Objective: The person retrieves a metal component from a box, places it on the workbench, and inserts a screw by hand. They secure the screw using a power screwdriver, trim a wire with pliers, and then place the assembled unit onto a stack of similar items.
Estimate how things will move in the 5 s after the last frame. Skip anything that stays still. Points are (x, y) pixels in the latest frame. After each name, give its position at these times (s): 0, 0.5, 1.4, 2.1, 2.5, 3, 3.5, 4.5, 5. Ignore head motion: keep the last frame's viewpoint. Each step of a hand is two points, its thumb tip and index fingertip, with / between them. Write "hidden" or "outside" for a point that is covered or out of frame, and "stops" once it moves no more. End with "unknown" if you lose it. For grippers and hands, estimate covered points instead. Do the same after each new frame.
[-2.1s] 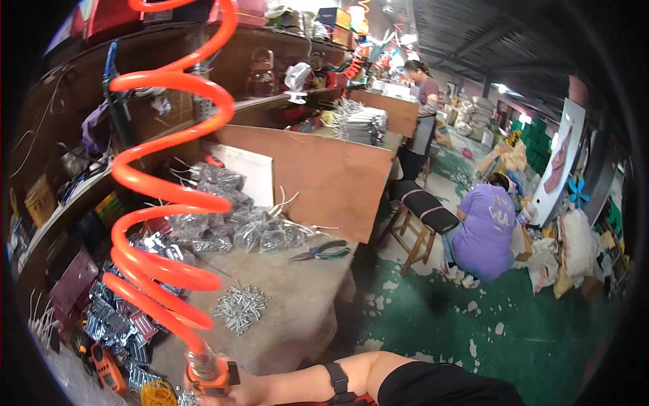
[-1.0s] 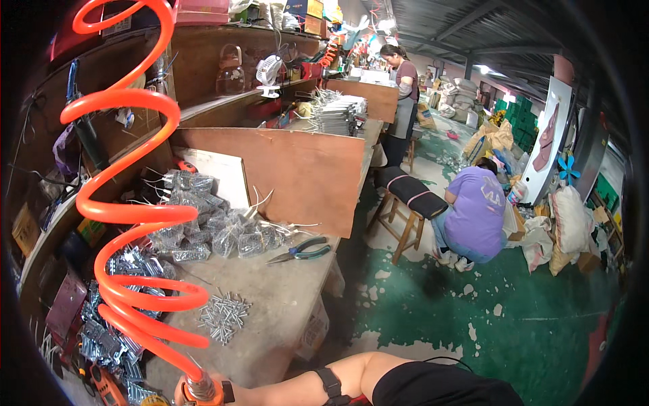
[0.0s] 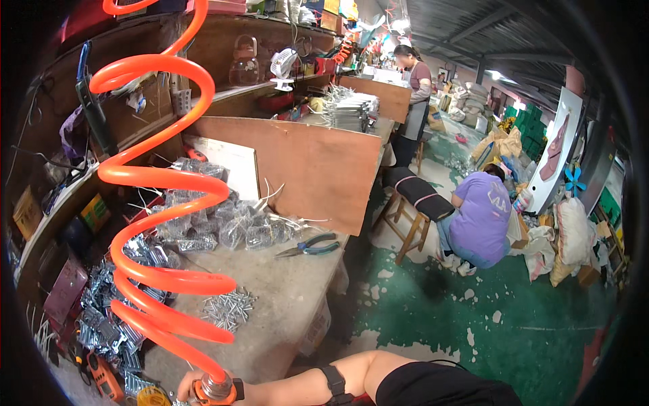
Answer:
orange power screwdriver: (216, 396) (217, 392) (225, 388) (226, 393) (224, 383) (222, 405) (241, 368) (290, 342) (297, 347)
left hand: outside/(213, 402) outside/(218, 403) outside/(216, 401) outside/(215, 401) outside/(217, 399) (233, 405)/(218, 398) (236, 397)/(223, 397) (240, 398)/(223, 396) (243, 398)/(221, 393)
right hand: outside/(189, 402) outside/(187, 402) outside/(191, 398) outside/(190, 404) outside/(188, 396) outside/(180, 403) outside/(193, 393) (259, 381)/(232, 361) (273, 382)/(246, 361)

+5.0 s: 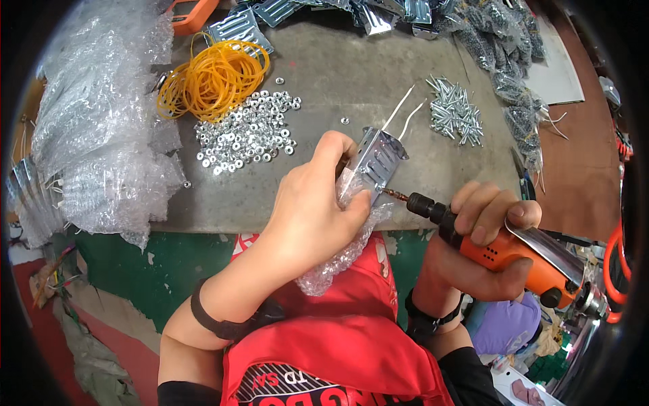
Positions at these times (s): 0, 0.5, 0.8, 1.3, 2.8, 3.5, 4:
orange power screwdriver: (507, 251) (504, 245) (498, 245) (498, 239) (532, 142) (503, 143) (503, 143)
blue-handled pliers: (526, 186) (526, 186) (526, 186) (526, 186) hidden (525, 191) (463, 218)
bubble-wrapped wired metal component with bracket: (357, 203) (357, 199) (357, 197) (359, 198) (364, 207) (336, 197) (342, 201)
left hand: (361, 191)/(349, 155) (357, 192)/(349, 158) (361, 191)/(348, 156) (357, 195)/(347, 160) (342, 213)/(368, 190) (338, 222)/(340, 186) (348, 221)/(338, 189)
right hand: (532, 284)/(516, 214) (536, 282)/(530, 209) (535, 279)/(527, 206) (530, 270)/(511, 218) (523, 149)/(520, 130) (525, 208)/(533, 181) (462, 242)/(471, 202)

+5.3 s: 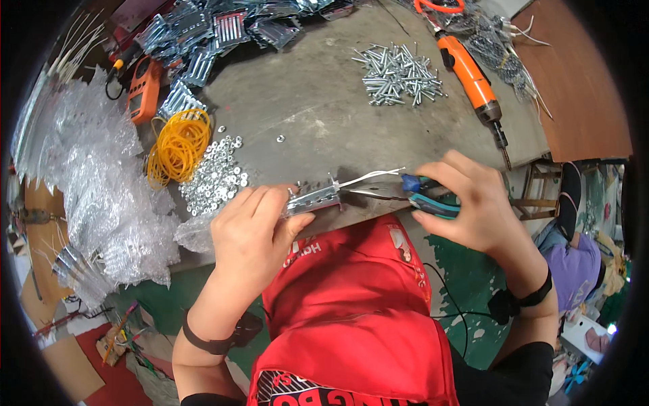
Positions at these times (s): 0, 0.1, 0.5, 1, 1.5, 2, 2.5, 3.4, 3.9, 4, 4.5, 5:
blue-handled pliers: (411, 193) (400, 190) (385, 194) (480, 170) (524, 132) stops
bubble-wrapped wired metal component with bracket: (289, 208) (290, 205) (285, 185) (267, 211) (161, 363) (86, 304) (78, 315) (71, 253) hidden hidden (57, 338) (63, 284)
yellow rubber band: hidden hidden hidden hidden hidden hidden (199, 143) (233, 130) (254, 123) hidden hidden hidden
left hand: (306, 220)/(290, 196) (306, 220)/(289, 197) (313, 218)/(287, 196) (287, 228)/(266, 184) (264, 268)/(269, 230) (131, 310)/(132, 235) (165, 317)/(161, 262) (180, 248)/(198, 181) (115, 311)/(108, 247) (158, 329)/(143, 289) (104, 326)/(69, 293) (68, 275)/(50, 288)
right hand: (427, 212)/(429, 179) (418, 208)/(418, 174) (394, 212)/(395, 176) (481, 188)/(486, 151) (365, 271)/(343, 202) (250, 304)/(238, 252) (208, 145)/(208, 134) (197, 142)/(188, 121) (390, 117)/(415, 54) (267, 174)/(237, 66) (149, 278)/(90, 242) (147, 262)/(117, 240)

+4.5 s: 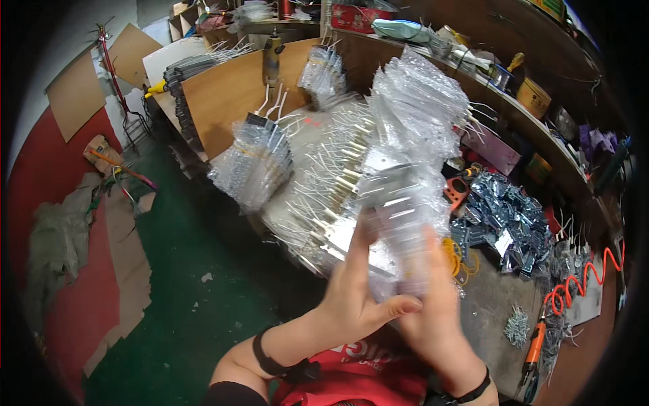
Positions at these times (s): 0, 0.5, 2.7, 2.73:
bubble-wrapped wired metal component with bracket: (398, 228) (243, 130) (382, 180) (382, 180)
bubble-wrapped wired metal plate: (350, 244) (362, 244) (435, 313) (436, 317)
left hand: (413, 297)/(380, 218) (257, 139)/(230, 103) (468, 321)/(450, 256) (466, 321)/(452, 261)
right hand: (398, 298)/(421, 237) (371, 275)/(379, 239) (448, 321)/(436, 328) (461, 313)/(452, 317)

